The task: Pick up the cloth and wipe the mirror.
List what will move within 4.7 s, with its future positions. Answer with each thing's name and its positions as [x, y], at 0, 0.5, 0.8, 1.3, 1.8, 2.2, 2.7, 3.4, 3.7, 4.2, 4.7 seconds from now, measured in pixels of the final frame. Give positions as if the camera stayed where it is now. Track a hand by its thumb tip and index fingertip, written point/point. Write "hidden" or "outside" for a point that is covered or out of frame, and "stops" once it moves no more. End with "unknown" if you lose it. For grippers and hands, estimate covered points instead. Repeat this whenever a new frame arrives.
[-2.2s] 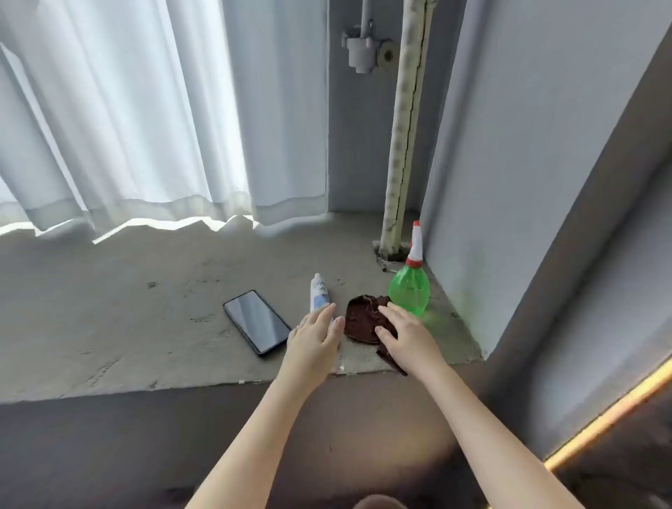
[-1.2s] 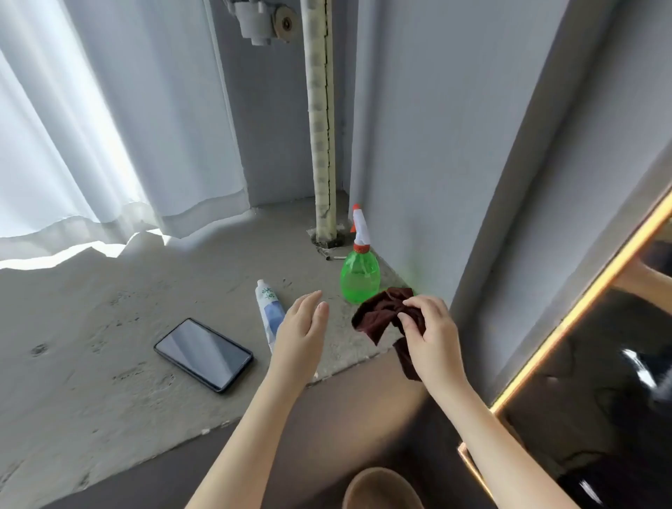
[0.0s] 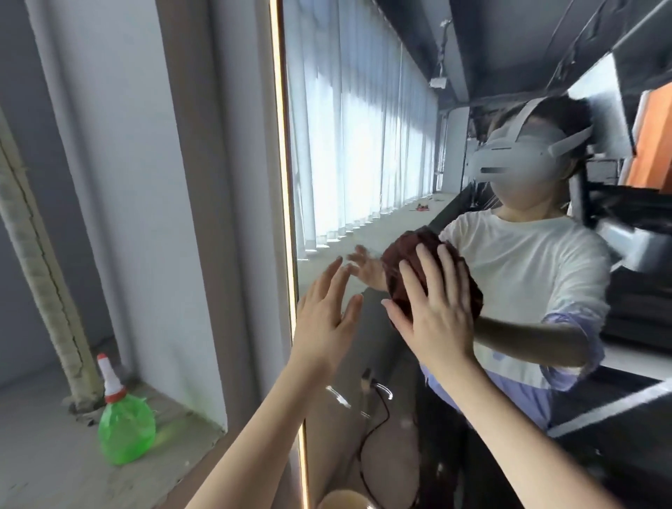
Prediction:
dark red-brown cloth: [428, 275] [418, 285] [411, 254] [384, 252] [401, 284] [414, 285] [439, 265] [425, 290] [454, 262] [463, 274] [505, 253]
left hand: [361, 290]/[353, 260] [358, 269]/[351, 239] [350, 268]/[348, 241] [334, 257]/[333, 234] [329, 259]/[330, 236] [342, 266]/[336, 239] [348, 269]/[336, 238] [350, 275]/[330, 240] [354, 273]/[334, 240] [397, 279]/[372, 232] [398, 280]/[371, 233]
right hand: [392, 288]/[409, 259] [399, 285]/[394, 262] [381, 257]/[382, 226] [354, 252]/[354, 223] [376, 287]/[368, 268] [392, 295]/[381, 264] [415, 271]/[418, 234] [404, 301]/[398, 264] [428, 270]/[440, 231] [440, 285]/[437, 245] [483, 262]/[498, 217]

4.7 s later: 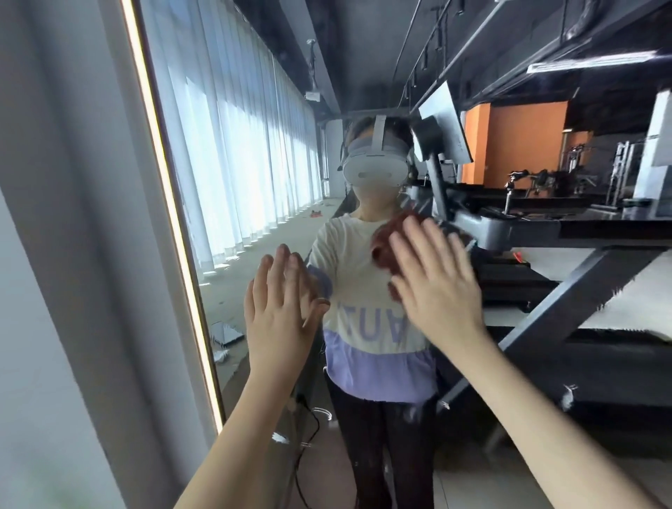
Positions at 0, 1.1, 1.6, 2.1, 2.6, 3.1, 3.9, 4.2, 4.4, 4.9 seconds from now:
dark red-brown cloth: [416, 256] [437, 266] [448, 297] [475, 258] [518, 202] [475, 198] [408, 191] [421, 159] [431, 183] [467, 194]
left hand: [320, 297]/[286, 252] [320, 300]/[287, 257] [377, 307]/[353, 248] [373, 307]/[352, 249] [377, 306]/[356, 252] [373, 307]/[355, 253] [368, 282]/[346, 230] [371, 278]/[341, 233] stops
right hand: [398, 266]/[404, 224] [423, 285]/[436, 244] [434, 306]/[414, 281] [462, 269]/[453, 234] [499, 214]/[519, 171] [448, 214]/[451, 168] [395, 212]/[379, 170] [397, 180]/[392, 136] [421, 199]/[409, 162] [444, 209]/[449, 167]

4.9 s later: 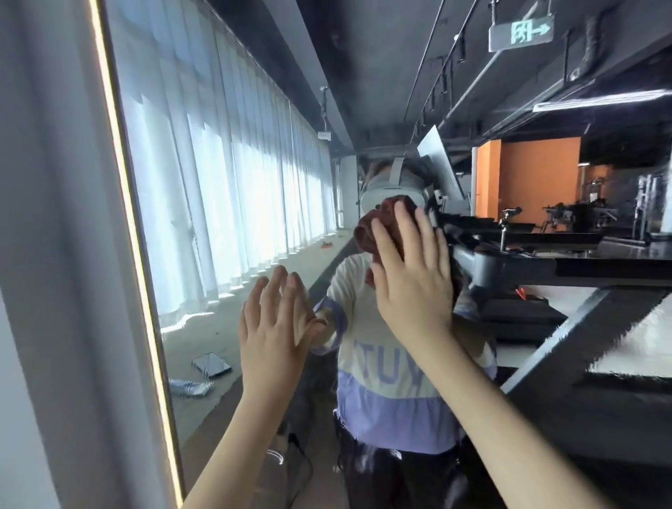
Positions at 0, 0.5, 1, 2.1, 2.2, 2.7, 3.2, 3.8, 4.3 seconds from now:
dark red-brown cloth: [401, 239] [379, 283] [330, 311] [375, 309] [398, 294] [453, 281] [470, 265] [480, 293] [512, 308]
left hand: [318, 318]/[288, 274] [314, 320]/[290, 277] [265, 321]/[254, 284] [320, 326]/[305, 279] [331, 332]/[311, 285] [335, 337]/[310, 284] [374, 338]/[360, 277] [391, 342]/[377, 279] [390, 342]/[378, 283]
right hand: [380, 253]/[384, 214] [361, 296]/[354, 257] [320, 327]/[296, 294] [362, 323]/[343, 286] [388, 305]/[376, 267] [434, 299]/[444, 257] [444, 285]/[457, 239] [466, 303]/[458, 261] [497, 326]/[500, 286]

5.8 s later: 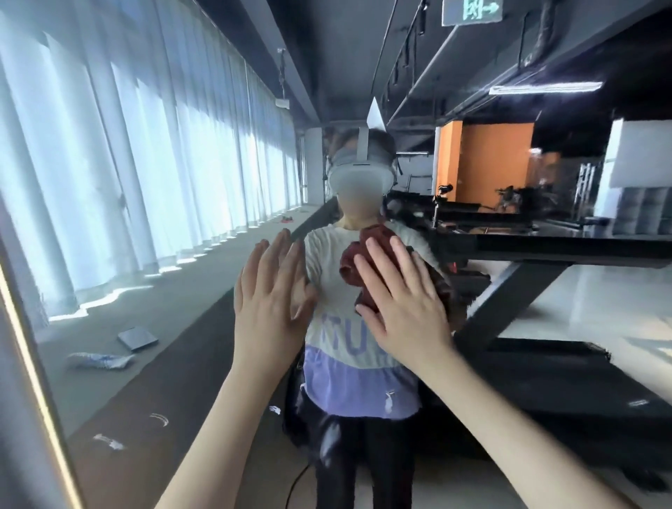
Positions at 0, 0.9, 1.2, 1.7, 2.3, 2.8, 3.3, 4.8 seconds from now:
dark red-brown cloth: [386, 268] [415, 264] [415, 302] [464, 281] [460, 254] [497, 247] [551, 257] [609, 263]
left hand: [312, 291]/[294, 241] [334, 299]/[309, 247] [336, 298]/[309, 249] [377, 283]/[373, 244] [393, 274]/[386, 234] [385, 274]/[380, 236] [440, 281]/[428, 240] [481, 288]/[474, 235]
right hand: [360, 294]/[361, 247] [402, 288]/[396, 246] [400, 326]/[391, 283] [452, 303]/[452, 260] [443, 278]/[440, 235] [483, 272]/[484, 228] [529, 276]/[556, 235] [589, 268]/[619, 230]

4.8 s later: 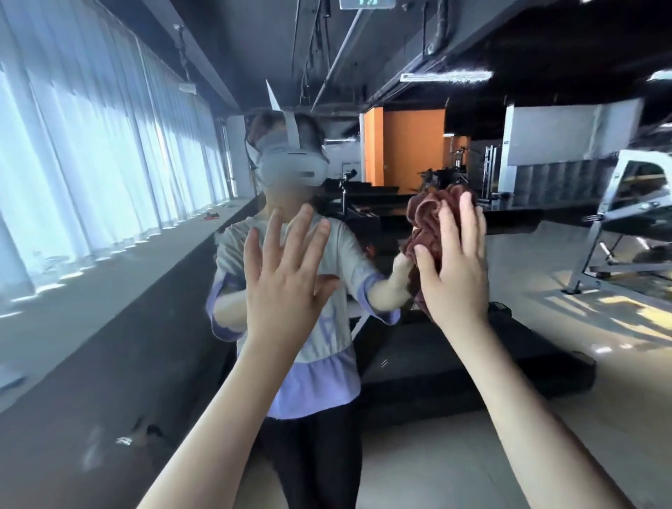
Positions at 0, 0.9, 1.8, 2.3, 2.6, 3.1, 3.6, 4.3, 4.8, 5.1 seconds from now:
dark red-brown cloth: [439, 236] [426, 262] [438, 263] [494, 219] [491, 222] [556, 204] [521, 242] [525, 241] [494, 270] [512, 232]
left hand: [332, 273]/[314, 220] [337, 268]/[312, 221] [370, 291]/[357, 233] [363, 292]/[356, 234] [416, 285]/[407, 230] stops
right hand: [423, 242]/[444, 204] [409, 285]/[411, 241] [435, 279]/[417, 245] [483, 232]/[486, 194] [477, 239]/[473, 200] [544, 212]/[559, 179] [502, 253]/[515, 216] [508, 254]/[516, 217] [483, 283]/[483, 250] [504, 242]/[513, 214]

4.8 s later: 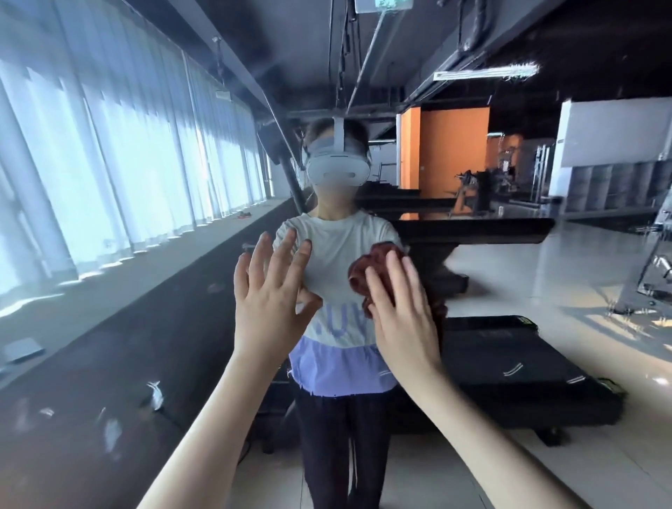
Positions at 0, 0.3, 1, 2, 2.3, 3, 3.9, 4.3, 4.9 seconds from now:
dark red-brown cloth: [390, 283] [402, 245] [379, 253] [410, 258] [442, 225] [447, 210] [463, 257] [498, 241] [470, 227]
left hand: [312, 297]/[298, 241] [313, 294]/[297, 242] [315, 296]/[298, 244] [313, 298]/[298, 244] [361, 293]/[340, 231] [357, 294]/[342, 232] [360, 292]/[348, 235] [393, 293]/[381, 237] [395, 294]/[385, 234]
right hand: [381, 296]/[376, 263] [392, 255]/[406, 227] [362, 268]/[365, 227] [397, 276]/[400, 237] [430, 240]/[434, 200] [437, 229]/[434, 188] [450, 276]/[454, 236] [487, 260]/[493, 223] [457, 242]/[451, 211]

